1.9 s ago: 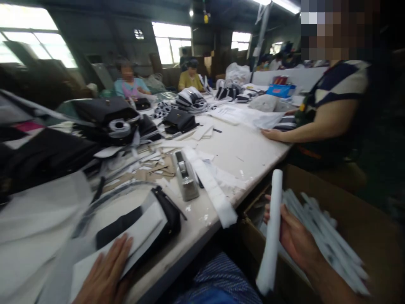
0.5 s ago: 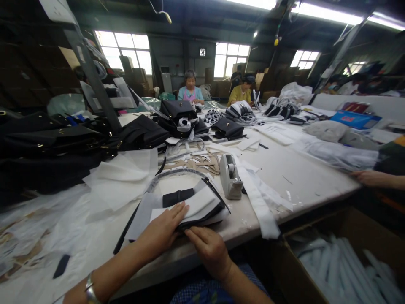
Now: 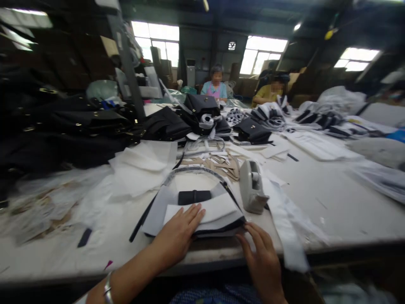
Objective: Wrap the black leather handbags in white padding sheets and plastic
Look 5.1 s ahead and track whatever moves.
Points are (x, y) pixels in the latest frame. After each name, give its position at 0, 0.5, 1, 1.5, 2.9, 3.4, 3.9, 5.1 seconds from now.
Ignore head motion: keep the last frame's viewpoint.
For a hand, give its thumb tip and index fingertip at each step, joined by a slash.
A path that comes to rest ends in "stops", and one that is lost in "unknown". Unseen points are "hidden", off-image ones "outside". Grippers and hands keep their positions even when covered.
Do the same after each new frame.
black leather handbag with white padding sheets: (194, 215) (195, 214) (195, 214) (194, 215) (203, 206) (203, 206) hidden (191, 203)
left hand: (188, 236)/(205, 212) (194, 238)/(206, 211) (182, 231)/(207, 214) (182, 229)/(208, 215) unknown

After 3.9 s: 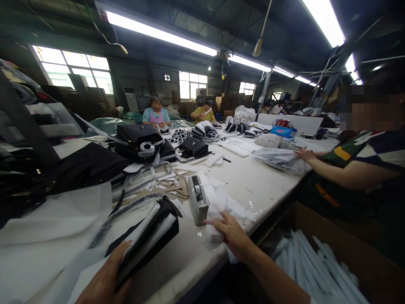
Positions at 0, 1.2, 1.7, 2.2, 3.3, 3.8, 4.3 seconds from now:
black leather handbag with white padding sheets: hidden (126, 257) (131, 266) (128, 265) (118, 277) stops
translucent white wrapping strip: (216, 221) hidden (175, 216) (155, 222) (155, 226) (151, 231) (159, 241)

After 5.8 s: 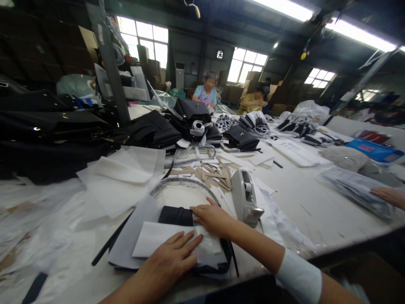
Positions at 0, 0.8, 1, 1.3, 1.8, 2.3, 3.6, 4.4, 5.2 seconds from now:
translucent white wrapping strip: (208, 237) (206, 236) (207, 236) (208, 243) (209, 254) (208, 259) (211, 283) (211, 276) (208, 290)
left hand: (193, 262)/(193, 258) (194, 263)/(195, 259) (190, 263)/(200, 255) (188, 262)/(201, 254) (188, 262)/(199, 256) (188, 264)/(200, 252) (191, 266)/(207, 260) (190, 271)/(206, 266) (190, 269)/(207, 262)
right hand: (196, 215)/(190, 207) (209, 241)/(202, 226) (206, 283)/(203, 249) (210, 260)/(204, 256) (216, 284)/(204, 276) (216, 295)/(202, 280) outside (222, 300)/(213, 295) outside

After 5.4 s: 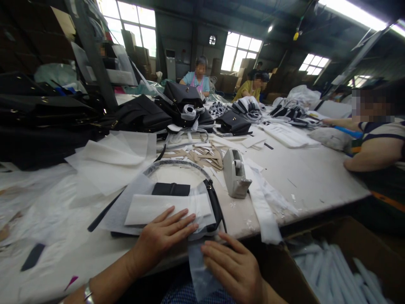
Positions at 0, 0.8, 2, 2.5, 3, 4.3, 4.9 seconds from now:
translucent white wrapping strip: (200, 245) (197, 218) (198, 210) (198, 211) (200, 207) stops
piece of clear tape: hidden hidden hidden hidden hidden (247, 185) (251, 207)
left hand: (182, 234)/(197, 227) (183, 231)/(196, 224) (186, 222)/(192, 211) (183, 230)/(199, 219) (192, 235)/(200, 219) (193, 236)/(199, 221) (194, 238)/(199, 219)
right hand: (213, 268)/(205, 266) (203, 227)/(197, 228) (200, 210)/(204, 217) (202, 206)/(202, 201) (253, 174)/(251, 174) (248, 186)/(247, 196) (253, 214)/(248, 219)

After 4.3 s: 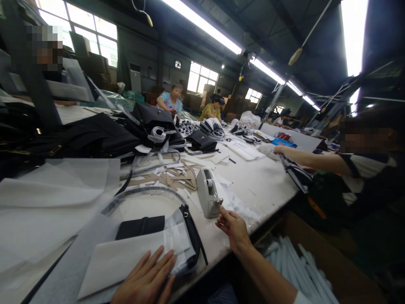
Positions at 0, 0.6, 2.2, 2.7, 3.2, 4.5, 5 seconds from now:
piece of clear tape: (220, 205) (225, 227) hidden hidden (184, 250) (173, 243) (171, 235)
left hand: (171, 280)/(177, 258) (172, 282)/(177, 256) (171, 272)/(176, 257) (169, 273)/(173, 256) (172, 269)/(174, 255) (170, 271)/(174, 259) (169, 273)/(176, 257)
right hand: (221, 207)/(221, 216) (228, 234)/(224, 240) unknown

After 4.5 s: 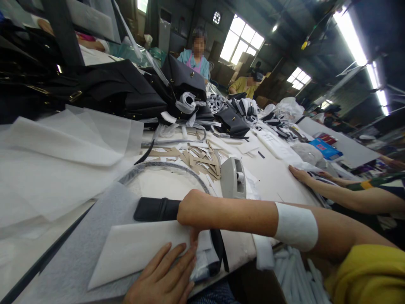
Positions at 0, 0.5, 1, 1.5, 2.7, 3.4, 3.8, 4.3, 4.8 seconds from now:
black leather handbag with white padding sheets: (152, 247) (152, 247) (152, 247) (152, 247) (162, 238) (186, 234) stops
translucent white wrapping strip: (205, 251) (205, 251) (205, 251) (205, 251) (207, 234) (226, 223) (224, 221) stops
piece of clear tape: (194, 238) (191, 227) (191, 226) (188, 220) hidden hidden hidden hidden hidden
left hand: (192, 278)/(196, 261) (190, 278)/(198, 260) (187, 282)/(200, 263) (189, 279)/(200, 259) (162, 276)/(189, 256) (147, 281)/(170, 258) (142, 286)/(168, 262) (145, 290)/(165, 262) (141, 296)/(165, 264)
right hand: (192, 237)/(191, 226) (189, 234)/(196, 217) (190, 242)/(190, 210) (189, 211)/(192, 207) (217, 254)/(204, 245) (189, 259)/(179, 244) (198, 259)/(184, 250) (190, 268)/(182, 244) (202, 255)/(185, 242)

